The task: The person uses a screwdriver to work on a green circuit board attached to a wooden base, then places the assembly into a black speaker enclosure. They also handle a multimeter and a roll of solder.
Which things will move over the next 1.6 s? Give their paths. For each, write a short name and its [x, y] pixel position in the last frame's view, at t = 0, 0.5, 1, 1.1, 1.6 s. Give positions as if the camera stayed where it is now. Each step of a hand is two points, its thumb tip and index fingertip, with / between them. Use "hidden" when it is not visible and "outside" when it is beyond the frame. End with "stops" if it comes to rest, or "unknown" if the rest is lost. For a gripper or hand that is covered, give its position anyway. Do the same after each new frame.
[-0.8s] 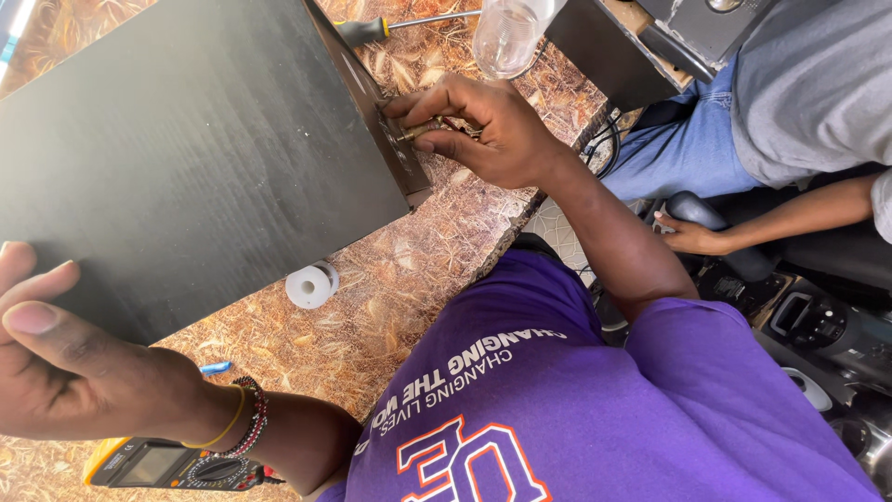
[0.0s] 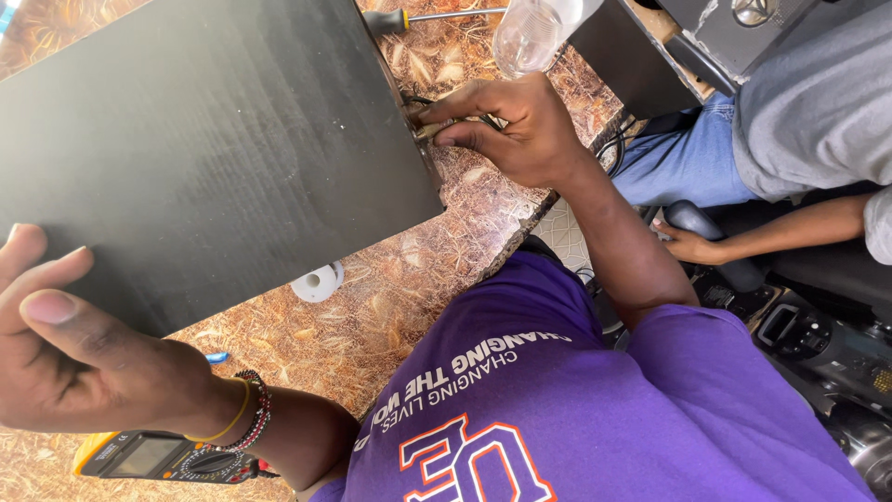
black speaker enclosure: [216, 160] [220, 159] [210, 157] [208, 156] [162, 155]
left hand: [22, 304]/[80, 257] [16, 307]/[79, 256] outside/[72, 253] outside/[70, 254] outside/[56, 253]

